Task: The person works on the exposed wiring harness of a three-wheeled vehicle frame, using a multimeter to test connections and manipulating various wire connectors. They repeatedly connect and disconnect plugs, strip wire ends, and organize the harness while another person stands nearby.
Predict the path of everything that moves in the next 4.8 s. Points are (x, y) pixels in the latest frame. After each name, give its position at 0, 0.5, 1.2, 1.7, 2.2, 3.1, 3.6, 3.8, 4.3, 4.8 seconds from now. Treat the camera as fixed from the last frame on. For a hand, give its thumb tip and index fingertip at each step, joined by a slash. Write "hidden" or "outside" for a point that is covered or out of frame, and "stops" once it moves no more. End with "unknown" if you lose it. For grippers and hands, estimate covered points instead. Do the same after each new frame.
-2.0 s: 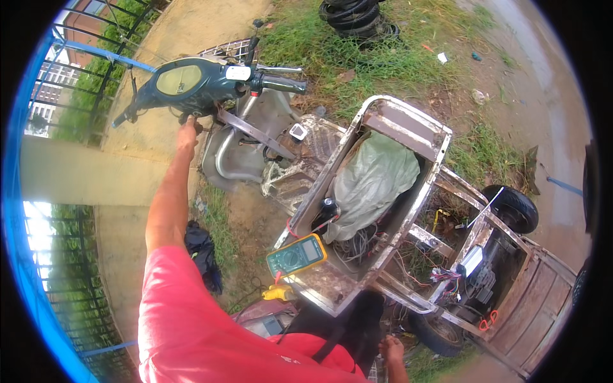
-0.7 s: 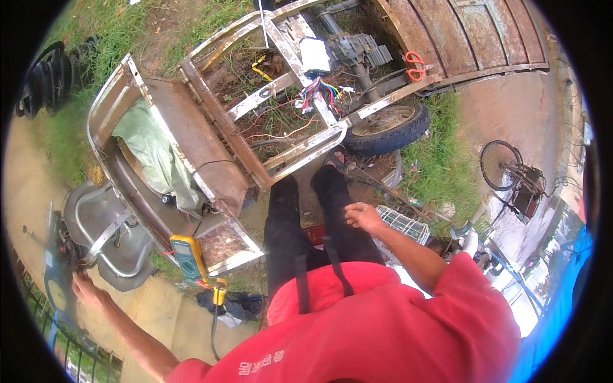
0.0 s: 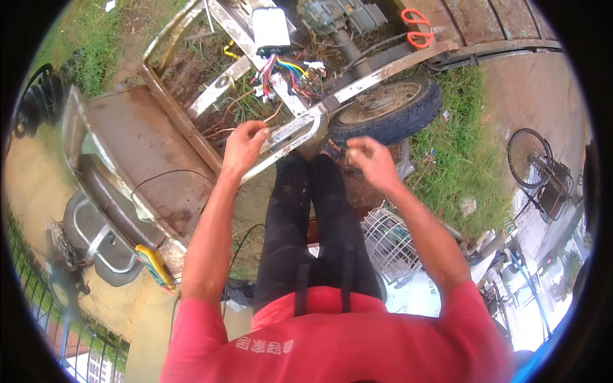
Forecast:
left hand: (264, 131)/(262, 126) (274, 94)/(273, 92) (263, 79)/(260, 82) (254, 69)/(256, 70) (253, 74)/(257, 75) (254, 77)/(260, 80) (249, 83)/(250, 80) (247, 88)/(249, 84) (251, 95)/(252, 88) (247, 104)/(250, 90)
right hand: (354, 152)/(351, 145) (340, 72)/(339, 65) (291, 72)/(294, 56) (296, 65)/(295, 50) (271, 90)/(273, 87) (272, 90)/(279, 95) (284, 81)/(275, 85) (288, 80)/(275, 83) (284, 89)/(274, 82) (284, 91)/(274, 84)

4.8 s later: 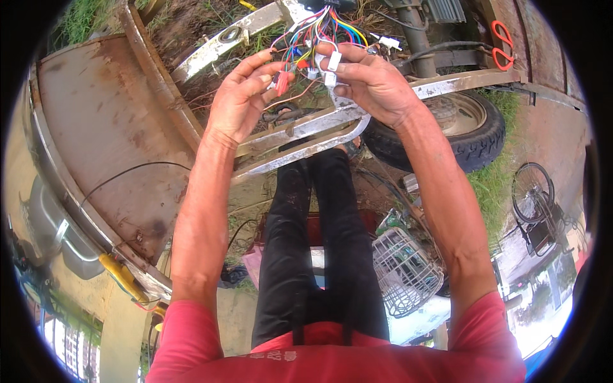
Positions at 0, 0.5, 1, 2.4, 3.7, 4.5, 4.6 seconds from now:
multicolored controller wiring harness: (316, 38) (317, 39) (318, 36) (324, 24) stops
left hand: (266, 74)/(271, 53) (275, 78)/(277, 55) (283, 70)/(288, 54) (289, 39)/(296, 41) (295, 51)/(298, 53) (299, 54)/(302, 44) (300, 55)/(302, 45)
right hand: (335, 67)/(317, 50) (337, 66)/(320, 53) (327, 68)/(307, 57) (305, 52)/(308, 43) (309, 61)/(312, 74) (317, 46)/(311, 65) (317, 47)/(312, 65)

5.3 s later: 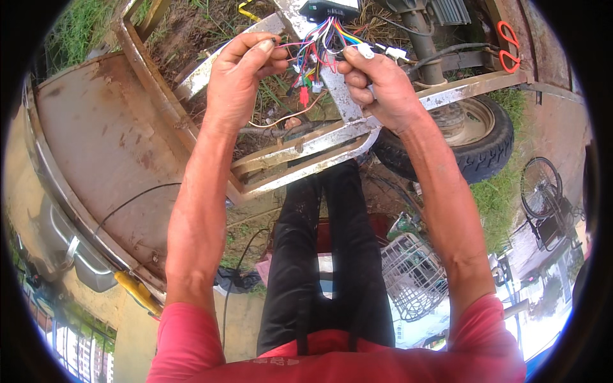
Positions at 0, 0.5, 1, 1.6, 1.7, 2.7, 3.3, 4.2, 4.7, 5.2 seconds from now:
left hand: (264, 45)/(275, 41) (302, 68)/(301, 63) (292, 57)/(296, 61) (279, 74)/(311, 71) (281, 77)/(311, 73) (260, 68)/(259, 57) (308, 67)/(308, 70) (243, 30)/(272, 37) (250, 50)/(261, 51) (265, 71)/(267, 67)
right hand: (347, 50)/(339, 69) (363, 32)/(351, 52) (370, 29)/(361, 46) (366, 47)/(354, 65) (366, 48)/(353, 66) (384, 34)/(366, 49) (387, 29)/(371, 44) (387, 24)/(373, 38) (384, 28)/(364, 43) (349, 59)/(334, 75)

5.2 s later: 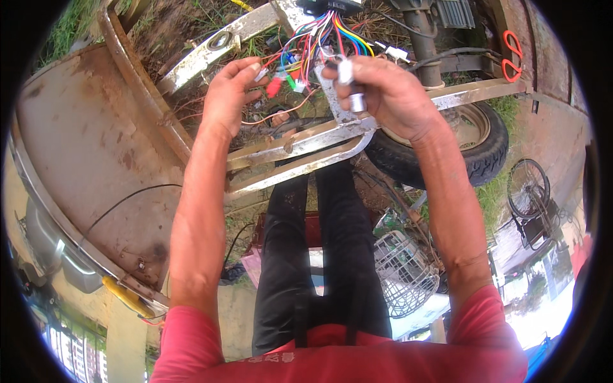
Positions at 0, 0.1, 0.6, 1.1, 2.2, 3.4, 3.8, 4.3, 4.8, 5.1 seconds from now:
black throttle grip with black cable: hidden hidden hidden hidden (86, 235) (113, 205) (30, 242) (31, 281) (33, 266) (258, 173)
left hand: (254, 65)/(257, 60) (255, 69)/(251, 63) (307, 87)/(308, 73) (274, 104)/(273, 90) (296, 81)/(298, 73) (100, 220)/(97, 220) (32, 281)/(34, 276) unknown
right hand: (350, 59)/(332, 74) (338, 70)/(326, 86) (323, 82)/(318, 88) (337, 83)/(324, 76) (333, 62)/(331, 61) (314, 51)/(314, 56) (309, 50)/(311, 55) (315, 47)/(313, 59) (324, 49)/(314, 52) (355, 28)/(312, 32)

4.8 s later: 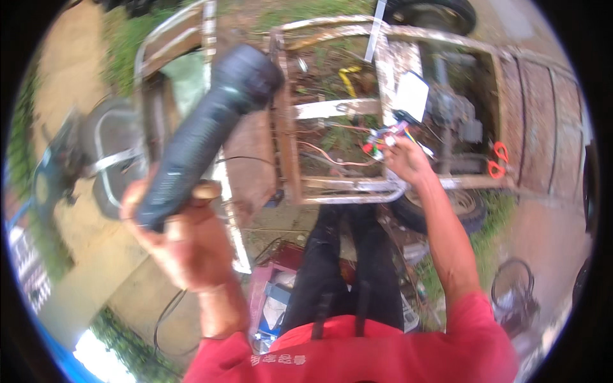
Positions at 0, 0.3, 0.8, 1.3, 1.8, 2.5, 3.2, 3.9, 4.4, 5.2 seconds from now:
black throttle grip with black cable: (206, 136) (358, 180) (362, 208) (369, 200) (376, 212) (362, 220) (362, 228) (381, 208) (380, 168) (294, 146)
left hand: (175, 221)/(138, 181) (345, 205)/(328, 181) (346, 223)/(345, 207) (356, 210)/(359, 194) (357, 220)/(362, 206) (339, 228)/(344, 214) (343, 238)/(347, 226) (355, 238)/(363, 222) (253, 182)/(248, 162) (208, 159)/(208, 161)
right hand: (396, 139)/(391, 138) (414, 135)/(396, 130) (406, 154)/(398, 153) (391, 158)/(390, 154) (420, 189)/(427, 177) (463, 185)/(453, 173) (454, 179)/(446, 173) (442, 173)/(433, 157) (376, 152)/(369, 98) (226, 132)/(257, 59)

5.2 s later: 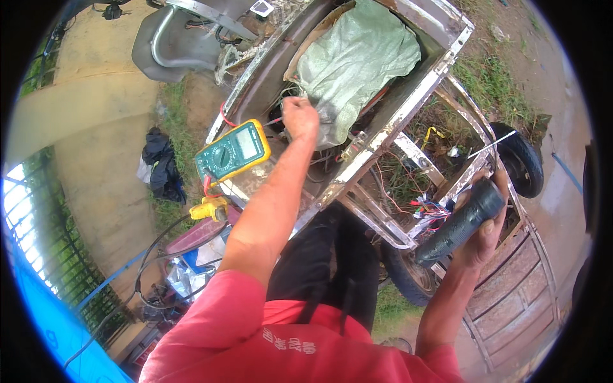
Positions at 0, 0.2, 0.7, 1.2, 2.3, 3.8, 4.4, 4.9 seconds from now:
black throttle grip with black cable: (460, 224) (437, 133) (339, 57) (339, 57) (339, 57) hidden hidden hidden
black throttle grip with gray cable: hidden hidden hidden (291, 72) (431, 313) (395, 294) (391, 287) (400, 295)
white connector with short yellow and red wires: hidden hidden hidden hidden (327, 102) (405, 257) (411, 257) (418, 260)
left hand: (305, 100)/(300, 100) (293, 104)/(284, 96) (300, 110)/(289, 102) (301, 75)/(284, 65) (312, 116)/(333, 122) (391, 255)/(395, 252) (399, 261)/(401, 256) (415, 261)/(416, 258)
right hand: (488, 224)/(496, 167) (459, 120)/(466, 57) (350, 82)/(357, 55) (354, 95)/(358, 87) (444, 315)/(418, 298) (411, 275)/(399, 264) (407, 268)/(407, 258) (412, 275)/(414, 256)

